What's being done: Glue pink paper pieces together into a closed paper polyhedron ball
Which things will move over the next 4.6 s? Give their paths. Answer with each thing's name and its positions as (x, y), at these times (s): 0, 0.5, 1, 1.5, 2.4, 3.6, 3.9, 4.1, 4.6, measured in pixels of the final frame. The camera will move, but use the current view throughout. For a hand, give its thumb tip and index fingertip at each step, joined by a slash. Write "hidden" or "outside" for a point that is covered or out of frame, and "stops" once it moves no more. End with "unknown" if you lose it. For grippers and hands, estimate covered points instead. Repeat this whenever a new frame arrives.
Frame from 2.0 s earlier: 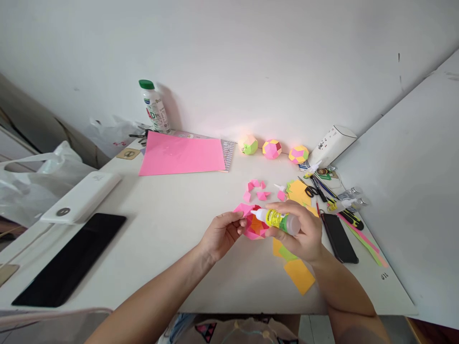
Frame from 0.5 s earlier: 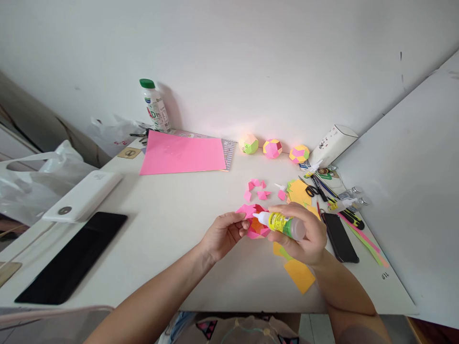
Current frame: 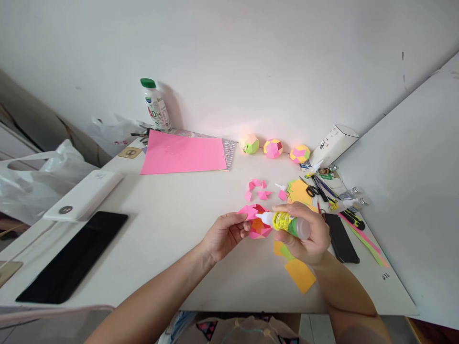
glue bottle with yellow-green label: (285, 223) (286, 224) (286, 224) (283, 225) (271, 218) (273, 215) (272, 217) (274, 217) (278, 213)
folded pink paper piece: (247, 211) (248, 211) (248, 211) (248, 211) (235, 197) (249, 212) (247, 210) (245, 207) (244, 206)
left hand: (248, 214)/(246, 221) (248, 214)/(245, 222) (248, 215)/(246, 221) (249, 214)/(245, 221) (236, 200)/(240, 203) (249, 214)/(248, 223) (248, 210)/(247, 221) (246, 207)/(246, 218) (244, 206)/(244, 217)
right hand: (273, 233)/(284, 211) (274, 234)/(286, 214) (275, 234)/(286, 215) (273, 237)/(284, 216) (260, 225)/(266, 210) (260, 226)/(266, 209) (260, 229)/(265, 211) (262, 229)/(268, 210) (269, 218)/(275, 204)

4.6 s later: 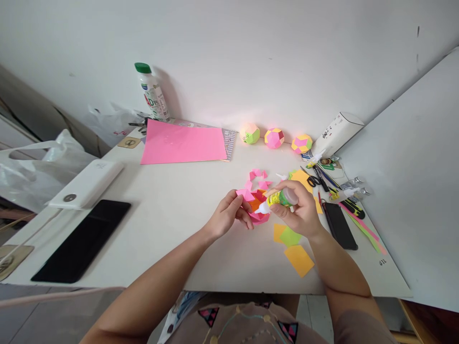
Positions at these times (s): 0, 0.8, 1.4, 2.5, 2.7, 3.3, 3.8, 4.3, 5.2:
glue bottle with yellow-green label: (278, 200) (288, 194) (279, 201) (277, 195) (279, 191) (300, 165) (294, 174) (284, 181) (271, 186)
folded pink paper piece: (245, 194) (243, 195) (250, 201) (248, 200) (247, 198) (233, 186) (229, 182) (227, 182) (225, 181)
left hand: (245, 194)/(245, 205) (245, 194)/(242, 204) (251, 200)/(249, 211) (249, 198)/(246, 208) (248, 198)/(245, 207) (233, 186)/(233, 196) (229, 183)/(231, 192) (227, 182)/(229, 192) (224, 181)/(227, 190)
right hand: (269, 204)/(275, 191) (277, 198)/(283, 182) (265, 206)/(267, 191) (264, 202)/(268, 189) (269, 194)/(274, 182) (303, 165)/(300, 167) (285, 176)/(289, 176) (279, 188)/(285, 185) (263, 186)/(263, 186)

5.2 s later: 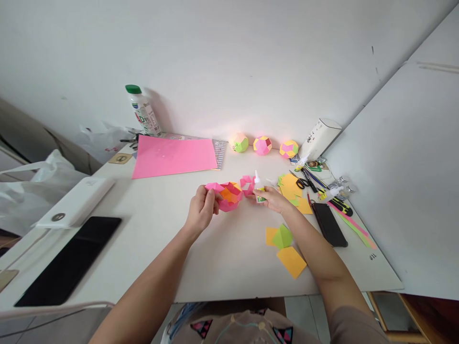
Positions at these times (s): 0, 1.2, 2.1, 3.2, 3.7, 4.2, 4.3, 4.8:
glue bottle with yellow-green label: (260, 190) (271, 195) (270, 204) (266, 203) (267, 203) (268, 186) (267, 185) (269, 192)
folded pink paper piece: hidden (236, 212) (240, 221) (238, 222) (238, 221) (231, 212) (226, 204) (214, 196)
folded pink paper piece: (214, 188) (221, 200) (230, 205) (228, 204) (227, 203) (217, 195) (210, 192) (196, 187)
left hand: (212, 189)/(216, 197) (219, 199)/(226, 207) (229, 202)/(233, 215) (227, 201)/(232, 215) (227, 200)/(234, 217) (217, 194)/(222, 206) (209, 191)/(215, 200) (195, 188)/(199, 200)
right hand: (252, 191)/(253, 191) (267, 208)/(266, 190) (260, 215)/(267, 203) (261, 209)/(265, 200) (261, 209)/(265, 200) (272, 194)/(268, 182) (268, 192)/(265, 182) (267, 201)/(268, 191)

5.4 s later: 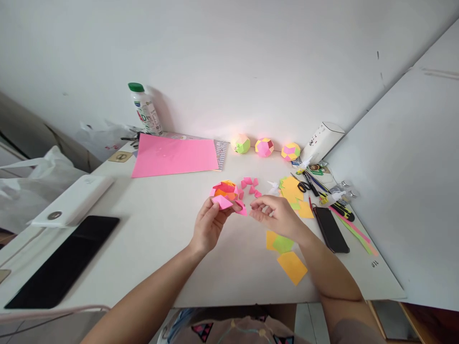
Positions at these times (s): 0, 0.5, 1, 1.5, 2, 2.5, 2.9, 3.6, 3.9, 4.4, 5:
unfinished pink and orange paper ball: (225, 192) (225, 192) (225, 192) (222, 203) (225, 209) (226, 201) (223, 210) (225, 213) stops
folded pink paper piece: (242, 208) (245, 204) (240, 187) (242, 193) (240, 206) (242, 207) (232, 218) (232, 219) (233, 221) (234, 223) (233, 219)
folded pink paper piece: (222, 202) (227, 205) (198, 196) (200, 193) (207, 193) (211, 193) (215, 193) (218, 196) stops
left hand: (221, 202)/(229, 205) (226, 204)/(232, 208) (200, 198)/(201, 196) (203, 196)/(206, 194) (207, 198)/(212, 195) (217, 200)/(223, 196) (218, 199)/(220, 201) (222, 202)/(225, 205) stops
right hand: (252, 213)/(253, 211) (244, 208)/(250, 212) (241, 183)/(238, 182) (245, 189)/(249, 196) (246, 206)/(237, 206) (246, 206)/(248, 213) (236, 217)/(239, 224) (235, 218)/(235, 223) (235, 217)/(240, 226) (233, 220)/(240, 227) (234, 216)/(231, 219)

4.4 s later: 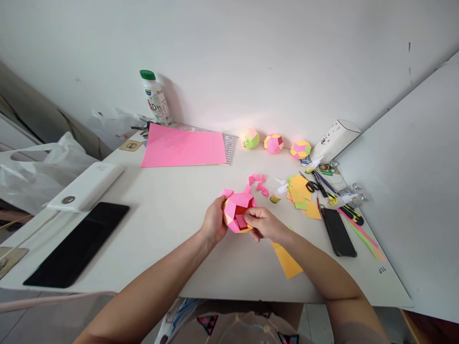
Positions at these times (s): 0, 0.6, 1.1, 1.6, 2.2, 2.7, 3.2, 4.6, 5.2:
folded pink paper piece: (241, 220) (241, 215) (240, 218) (240, 218) (241, 219) (242, 222) (239, 223) (238, 225) (237, 228)
left hand: (230, 196)/(232, 202) (230, 198)/(232, 202) (230, 198)/(231, 202) (230, 199)/(231, 203) (231, 198)/(231, 203) (231, 199)/(232, 204) (220, 196)/(224, 199) (223, 196)/(225, 201) (222, 199)/(223, 204)
right hand: (240, 217)/(247, 224) (242, 212)/(238, 216) (241, 214)/(238, 219) (241, 215)/(239, 220) (241, 216)/(240, 219) (241, 219)/(242, 222) (239, 218)/(241, 225) (238, 219)/(240, 227) (235, 224)/(242, 233)

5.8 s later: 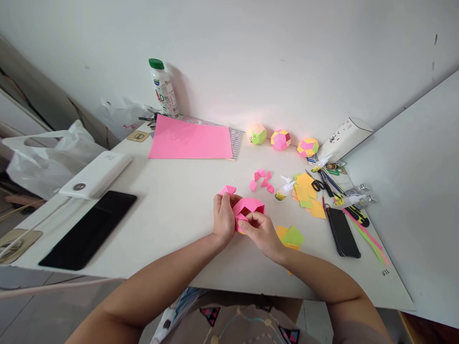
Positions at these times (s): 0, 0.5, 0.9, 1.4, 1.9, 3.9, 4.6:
unfinished pink and orange paper ball: (248, 214) (249, 210) (252, 205) (254, 204) (251, 197) (251, 203) (257, 203)
folded pink paper piece: (242, 223) (249, 210) (252, 206) hidden hidden hidden hidden
folded pink paper piece: (228, 190) (229, 187) (235, 184) (248, 192) (259, 206) (267, 192) (268, 192)
left hand: (228, 194)/(231, 199) (228, 190)/(232, 196) (232, 184)/(236, 192) (245, 197)/(248, 201) (254, 210)/(261, 211) (244, 208)/(251, 196) (257, 222)/(254, 184)
right hand: (239, 221)/(246, 229) (246, 214)/(253, 221) (250, 208)/(256, 214) (253, 208)/(250, 207) (270, 210)/(265, 205) (267, 197)/(269, 196) (269, 195)/(271, 191)

